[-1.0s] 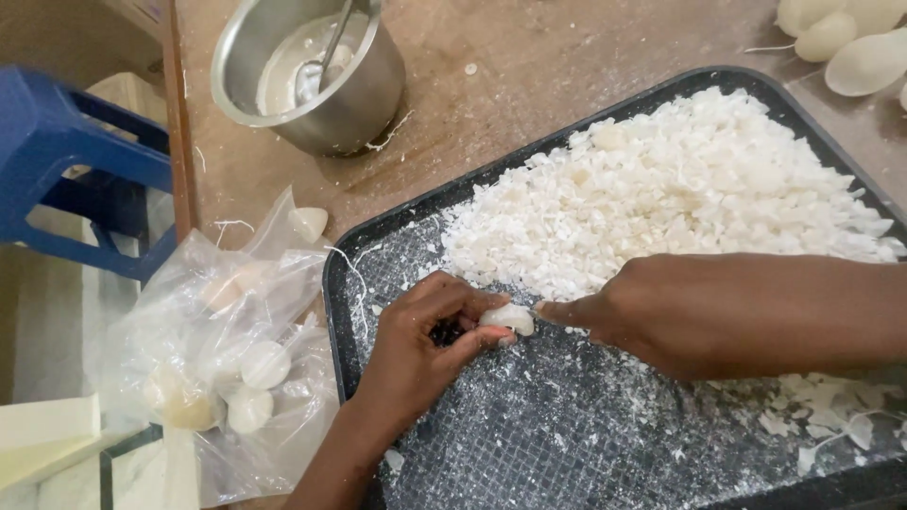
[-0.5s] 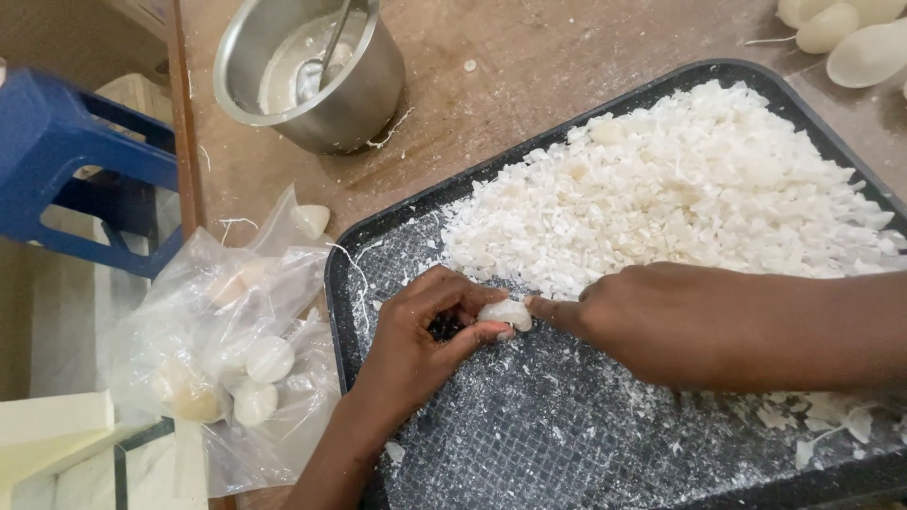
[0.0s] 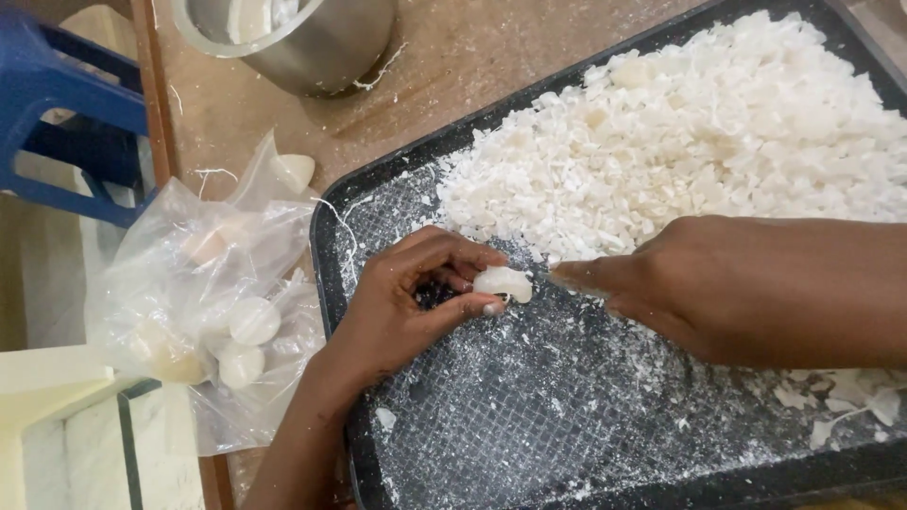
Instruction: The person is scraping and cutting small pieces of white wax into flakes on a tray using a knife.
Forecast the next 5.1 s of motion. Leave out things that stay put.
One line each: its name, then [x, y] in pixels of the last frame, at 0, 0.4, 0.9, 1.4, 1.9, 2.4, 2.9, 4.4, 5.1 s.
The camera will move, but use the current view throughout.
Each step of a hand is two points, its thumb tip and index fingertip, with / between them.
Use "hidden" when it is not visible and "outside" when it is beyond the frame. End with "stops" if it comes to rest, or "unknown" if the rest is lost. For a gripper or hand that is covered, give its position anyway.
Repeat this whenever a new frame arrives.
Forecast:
small white wax piece: [503, 283] [507, 283] [511, 280] [513, 290] [510, 292] [510, 283] [503, 272] [510, 283] [486, 270]
knife with blue handle: [581, 286] [583, 297] hidden hidden hidden hidden [581, 255] [560, 273] [548, 252]
left hand: [499, 306]/[502, 264] [502, 308]/[501, 270] [504, 305]/[501, 271] [507, 316]/[501, 285] [508, 323]/[498, 284] [509, 314]/[493, 277] [501, 297]/[497, 259] [515, 312]/[513, 263] [493, 295]/[484, 255]
right hand: [620, 321]/[579, 285] [615, 326]/[566, 308] [600, 319]/[558, 292] [667, 304]/[542, 276] [671, 299]/[548, 278] [647, 279]/[540, 244] [623, 277]/[579, 254] [628, 285]/[619, 293] [592, 276]/[571, 253]

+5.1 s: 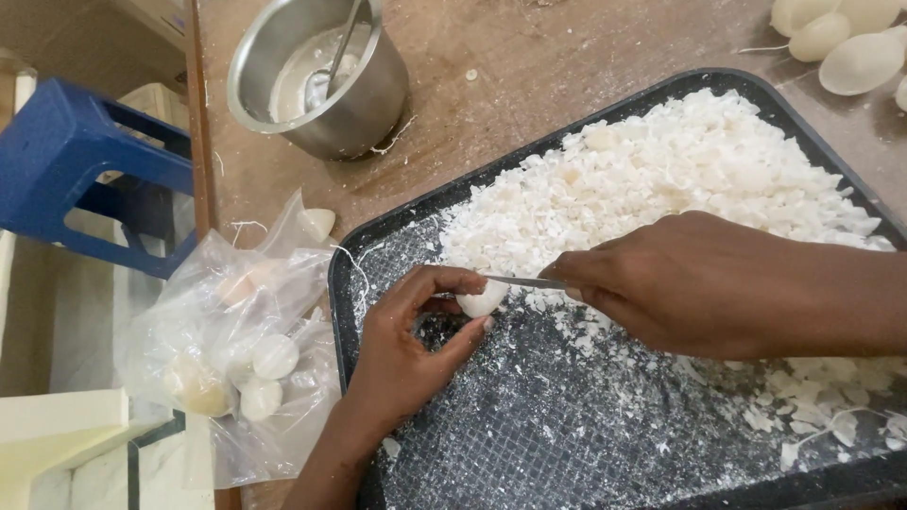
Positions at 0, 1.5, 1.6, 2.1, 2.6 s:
small white wax piece: [482, 299] [489, 320] [488, 317] [489, 312] [482, 309]
knife with blue handle: [539, 283] [540, 299] [550, 316] [548, 308] [546, 301]
left hand: [488, 322]/[480, 285] [491, 347]/[485, 319] [487, 342]/[484, 321] [486, 338]/[485, 312] [487, 337]/[480, 313]
right hand: [577, 305]/[561, 285] [626, 307]/[534, 278] [609, 331]/[539, 295] [636, 296]/[532, 291] [641, 320]/[545, 300]

